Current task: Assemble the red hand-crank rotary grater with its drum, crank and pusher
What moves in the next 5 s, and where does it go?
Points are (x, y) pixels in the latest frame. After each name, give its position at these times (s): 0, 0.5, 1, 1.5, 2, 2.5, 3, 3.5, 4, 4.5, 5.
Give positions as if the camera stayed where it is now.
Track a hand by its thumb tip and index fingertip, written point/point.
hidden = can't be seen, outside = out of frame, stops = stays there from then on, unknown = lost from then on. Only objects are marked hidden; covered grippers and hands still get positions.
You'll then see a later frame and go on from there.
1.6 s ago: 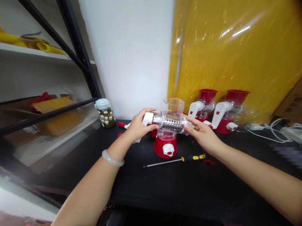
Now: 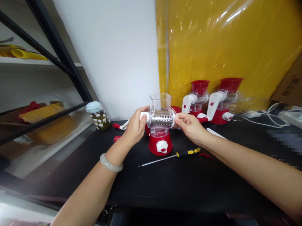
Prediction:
white crank with red grip: (144, 119) (141, 122) (140, 127) (139, 132) (138, 133) (138, 133) (137, 131) (140, 108) (134, 108) (137, 127) (139, 105)
left hand: (145, 116)/(148, 108) (148, 123)/(146, 107) (148, 125)/(146, 108) (150, 125)/(146, 106) (143, 124)/(141, 110) (131, 128)/(130, 122) (129, 132)/(123, 138) (132, 99)/(130, 101) (114, 109)/(113, 103) (129, 134)/(128, 133) (130, 100)/(128, 95)
right hand: (172, 119)/(174, 124) (174, 120)/(173, 122) (175, 119)/(174, 123) (176, 120)/(175, 122) (174, 123)/(174, 123) (177, 119)/(179, 111) (174, 122)/(172, 109) stops

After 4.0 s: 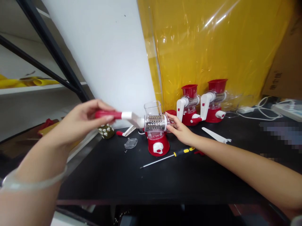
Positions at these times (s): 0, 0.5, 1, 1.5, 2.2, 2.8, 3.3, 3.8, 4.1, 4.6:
white crank with red grip: (129, 117) (136, 132) (137, 113) (126, 124) (137, 140) (137, 135) (137, 137) (131, 137) stops
red plastic food pusher: (171, 113) (171, 113) (171, 113) (171, 113) (171, 113) (171, 113) (171, 113) (171, 113) (171, 113) (171, 122)
left hand: (114, 119)/(113, 114) (130, 139)/(130, 138) (129, 109)/(127, 105) (110, 131)/(99, 130) (130, 150)/(130, 151) (141, 131)/(137, 118) (140, 128)/(137, 119) (136, 123)/(134, 118) (136, 126)/(132, 113) (150, 129)/(152, 114)
right hand: (166, 126)/(164, 114) (166, 126)/(165, 113) (166, 127)/(165, 113) (165, 127)/(164, 114) (166, 127)/(165, 114) (165, 126)/(165, 124) (164, 123)/(165, 126) (173, 119)/(171, 122) (175, 107)/(177, 111) (166, 119)/(162, 119)

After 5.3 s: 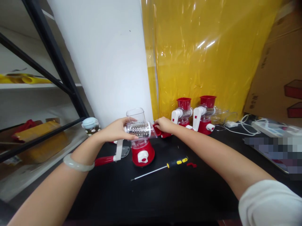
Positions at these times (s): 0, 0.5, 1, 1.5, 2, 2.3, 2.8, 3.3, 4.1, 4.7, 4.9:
rotary grater body with red base: (141, 143) (149, 144) (149, 144) (149, 144) (149, 144) (149, 144) (149, 144) (148, 142) (175, 114) (218, 120) (216, 124)
white crank with red grip: (118, 152) (118, 152) (118, 152) (118, 152) (118, 152) (118, 152) (118, 152) (129, 143) (151, 122) (198, 129) (198, 133)
perforated steel grater drum: (139, 130) (148, 131) (148, 132) (148, 132) (148, 132) (148, 132) (148, 132) (149, 131) (174, 100) (223, 110) (222, 113)
red plastic food pusher: (159, 131) (152, 95) (144, 105) (144, 108) (147, 117) (147, 119) (148, 121) (147, 119) (173, 82) (224, 95) (220, 99)
flat white plastic wrench: (207, 149) (207, 149) (207, 149) (207, 149) (207, 149) (207, 149) (207, 149) (206, 148) (206, 148) (200, 154) (203, 154)
left hand: (137, 137)/(138, 122) (148, 139)/(148, 122) (146, 112)/(135, 99) (148, 111)/(142, 102) (146, 112)/(147, 109) (149, 129)/(145, 107) (145, 131)/(141, 110) (142, 139)/(138, 128) (171, 108)/(160, 96) (222, 115)/(206, 102) (220, 119)/(205, 106)
right hand: (155, 126)/(155, 122) (153, 89)/(149, 87) (150, 100)/(142, 95) (151, 104)/(148, 105) (150, 112)/(151, 113) (148, 107)/(151, 111) (144, 114)/(141, 107) (155, 141)/(153, 120) (201, 143)/(209, 141) (209, 156)/(197, 147) (213, 159)/(200, 146)

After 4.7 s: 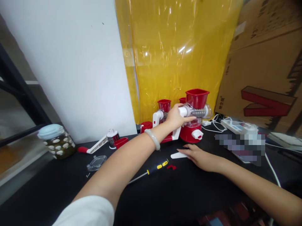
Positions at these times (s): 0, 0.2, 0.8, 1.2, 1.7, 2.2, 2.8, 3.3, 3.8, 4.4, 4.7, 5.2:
rotary grater body with red base: (193, 123) (192, 126) (189, 130) (189, 131) (189, 131) (185, 135) stops
white crank with red grip: (176, 132) (177, 136) (174, 139) (174, 137) (174, 136) (166, 136) stops
perforated steel grater drum: (197, 113) (196, 115) (193, 121) (193, 121) (195, 121) stops
red plastic food pusher: (197, 99) (195, 103) (193, 109) (193, 109) (196, 110) stops
clear plastic grater housing: (202, 114) (204, 113) (206, 112) (206, 113) (203, 106) (195, 87) (131, 151) (133, 152) (135, 153) stops
left hand: (196, 118)/(183, 105) (196, 122)/(183, 109) (193, 126)/(182, 113) (194, 127)/(183, 113) (190, 129)/(179, 113) (112, 139)/(113, 125) (127, 164)/(125, 139) (127, 168)/(128, 144) (109, 148)/(109, 142) (95, 144)/(93, 138) (102, 156)/(98, 148) (95, 171)/(100, 159)
right hand: (188, 157)/(178, 149) (191, 160)/(180, 148) (198, 114)/(206, 107) (198, 115)/(203, 111) unknown

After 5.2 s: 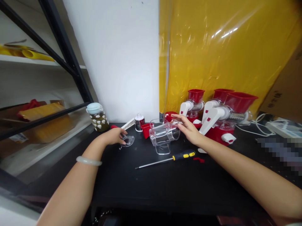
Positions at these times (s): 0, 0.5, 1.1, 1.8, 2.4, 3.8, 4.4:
small clear plastic plate: (128, 141) (129, 140) (139, 118) (160, 119) (158, 124) stops
left hand: (125, 144)/(128, 136) (126, 147)/(128, 138) (127, 117)/(141, 122) (141, 119)/(146, 111) (156, 143)/(153, 117) (129, 116)/(129, 113) (123, 148)/(119, 146)
right hand: (177, 125)/(172, 117) (177, 124)/(171, 117) (159, 129)/(147, 113) (163, 127)/(153, 113) (161, 133)/(152, 119) (195, 133)/(194, 136) (213, 161)/(206, 157)

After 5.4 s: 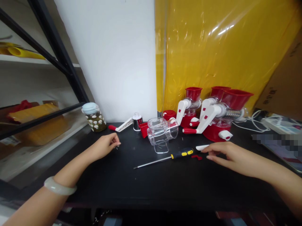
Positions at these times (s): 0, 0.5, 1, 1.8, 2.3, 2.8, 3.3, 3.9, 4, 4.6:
flat white plastic wrench: (203, 148) (203, 148) (203, 148) (203, 148) (211, 148) stops
left hand: (122, 143)/(117, 144) (119, 143)/(115, 142) (118, 144)/(115, 146) (119, 145)/(116, 147) (119, 146)/(116, 147) (119, 146)/(117, 146) (117, 144)/(117, 144) (116, 146)/(117, 144) (118, 146)/(118, 145) (133, 134)/(138, 122)
right hand: (207, 157)/(200, 154) (207, 156)/(201, 153) (207, 157)/(200, 153) (209, 159)/(202, 154) (219, 152)/(211, 146) (222, 152)/(215, 149) (224, 152)/(216, 149) (220, 146)/(214, 142) (211, 145)/(205, 138) (159, 137)/(152, 119)

